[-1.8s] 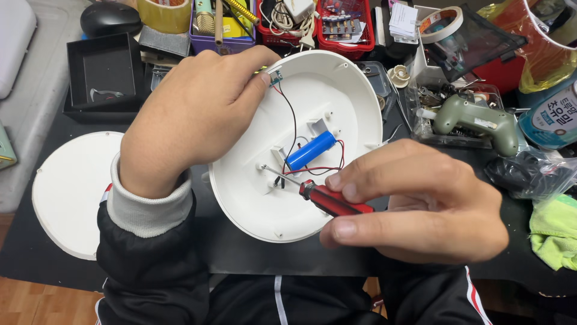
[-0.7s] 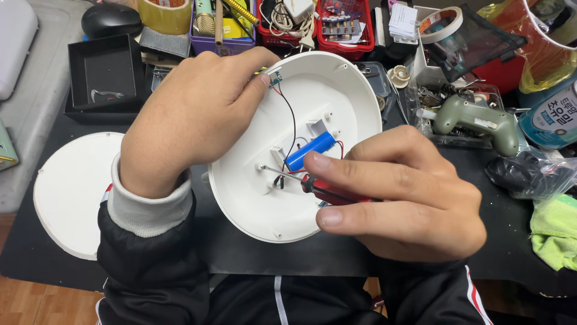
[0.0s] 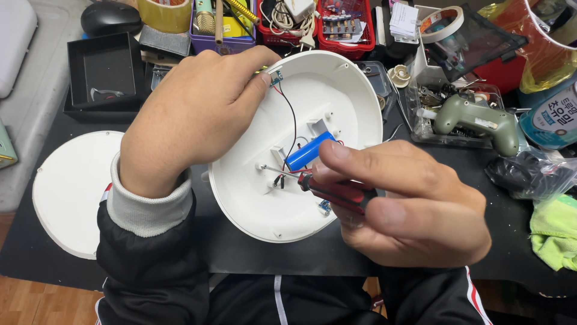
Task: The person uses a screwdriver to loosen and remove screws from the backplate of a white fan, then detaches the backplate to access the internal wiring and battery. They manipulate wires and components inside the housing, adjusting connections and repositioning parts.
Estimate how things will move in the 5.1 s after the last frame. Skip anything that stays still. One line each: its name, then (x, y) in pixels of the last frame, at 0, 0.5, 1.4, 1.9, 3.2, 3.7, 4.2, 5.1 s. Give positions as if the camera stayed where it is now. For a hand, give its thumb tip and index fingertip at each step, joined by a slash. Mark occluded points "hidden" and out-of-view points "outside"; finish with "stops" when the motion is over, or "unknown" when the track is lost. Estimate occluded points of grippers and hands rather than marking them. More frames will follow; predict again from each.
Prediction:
right hand: (333, 197)/(378, 208) (323, 239)/(334, 206) (320, 225)/(334, 219) (341, 205)/(328, 209) (320, 228)/(346, 236) (342, 215)/(355, 222) (370, 240)/(320, 218) (312, 215)/(353, 214)

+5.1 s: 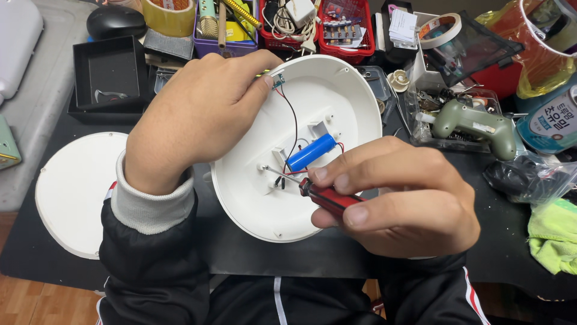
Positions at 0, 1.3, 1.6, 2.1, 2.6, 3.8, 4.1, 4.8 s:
red and black screwdriver: (316, 193) (317, 193) (317, 192) (315, 199) (314, 197) (435, 168) (409, 168) (415, 164)
small silver screw: (264, 168) (264, 168) (264, 168) (264, 168) (264, 168) (307, 209) hidden hidden
right hand: (314, 213)/(353, 212) (334, 225)/(365, 238) (346, 227)/(351, 224) (316, 224)/(340, 243) (347, 231)/(343, 228) (330, 213)/(323, 202) (317, 203)/(337, 212) (323, 214)/(328, 203)

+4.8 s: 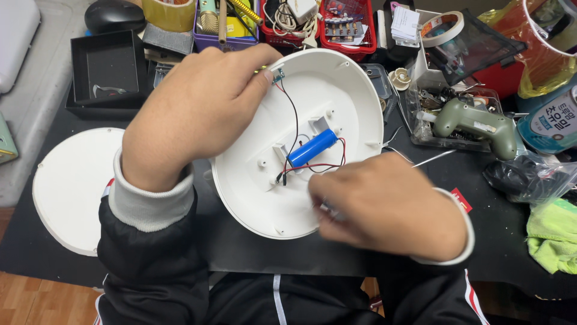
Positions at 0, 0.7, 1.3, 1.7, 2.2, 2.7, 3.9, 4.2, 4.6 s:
white round fan housing: (298, 144) (219, 114) (224, 113) (222, 109) (223, 108) (224, 109) (242, 115) (268, 130) (267, 129)
red and black screwdriver: (420, 163) hidden hidden hidden hidden hidden (311, 163) (324, 168) (320, 179)
left hand: (265, 74)/(276, 67) (150, 55)/(157, 50) (160, 52)/(162, 57) (154, 47)/(157, 50) (157, 45)/(162, 48) (158, 46)/(161, 49) (189, 52)/(175, 66) (227, 62)/(215, 72) (227, 61)/(214, 70)
right hand: (326, 213)/(331, 201) (359, 51)/(358, 53) (313, 80)/(320, 81) (311, 84)/(316, 81) (308, 91)/(314, 91) (305, 93)/(312, 89) (315, 191)/(349, 155) (326, 198)/(363, 161) (317, 206)/(355, 175)

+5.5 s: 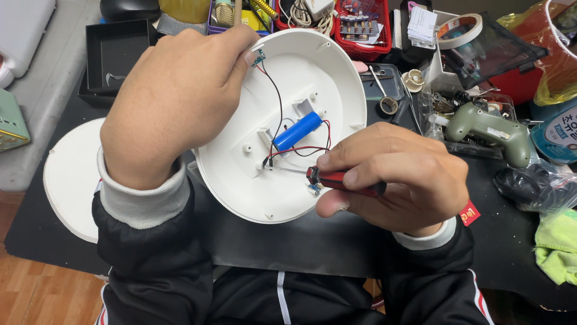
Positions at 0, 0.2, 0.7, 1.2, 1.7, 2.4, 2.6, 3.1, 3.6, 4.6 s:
red and black screwdriver: (327, 179) (327, 179) (328, 185) (327, 186) (323, 189) (316, 194) (319, 201) (312, 199) (312, 191) (324, 208)
left hand: (247, 55)/(237, 61) (245, 56)/(239, 59) (244, 57)/(238, 60) (245, 58)/(240, 60) (252, 61)/(241, 73) (252, 61)/(240, 69) (253, 60)/(248, 62) (253, 59)/(241, 68) (254, 61)/(240, 68) (253, 59)/(246, 62)
right hand: (317, 204)/(355, 175) (317, 208)/(355, 174) (319, 224)/(355, 183) (314, 216)/(355, 182) (310, 216)/(342, 190) (304, 217)/(325, 209) (313, 218)/(324, 216) (331, 235)/(315, 242) (316, 234)/(312, 198) (314, 220)/(318, 231)

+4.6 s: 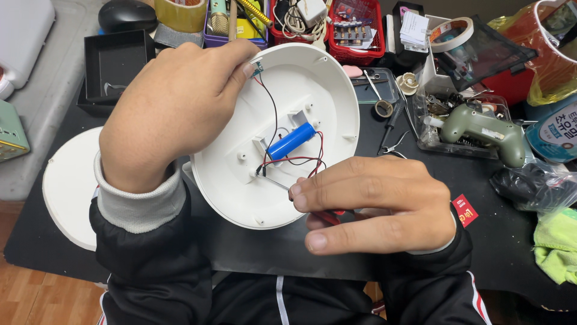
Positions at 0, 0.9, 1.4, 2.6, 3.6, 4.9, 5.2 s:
red and black screwdriver: (316, 212) (316, 220) (300, 189) (300, 209) (302, 199) (304, 195) (305, 192)
right hand: (307, 224)/(309, 235) (313, 236)/(306, 247) (297, 221)/(306, 199) (308, 226)/(301, 220) (292, 224)/(308, 212) (292, 227)/(308, 209) (294, 215)/(310, 205)

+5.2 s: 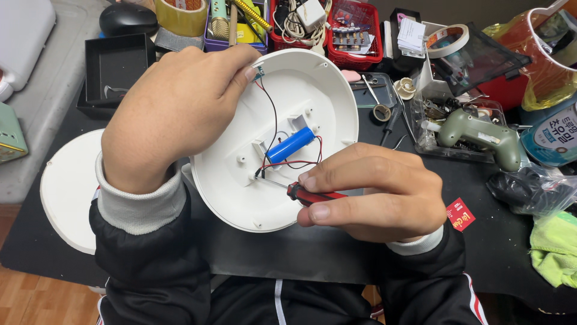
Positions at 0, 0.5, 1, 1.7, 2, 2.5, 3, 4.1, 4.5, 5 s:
red and black screwdriver: (306, 194) (306, 215) (316, 217) (305, 198) (315, 211) (305, 189) (307, 201) (308, 195) (313, 204) (309, 191)
right hand: (295, 217)/(311, 206) (310, 232)/(303, 237) (319, 234)/(310, 235) (300, 218)/(310, 210) (326, 229)/(310, 232) (296, 217)/(308, 195) (300, 221)/(313, 219) (300, 218)/(316, 210) (316, 221)/(313, 222) (307, 208)/(305, 209)

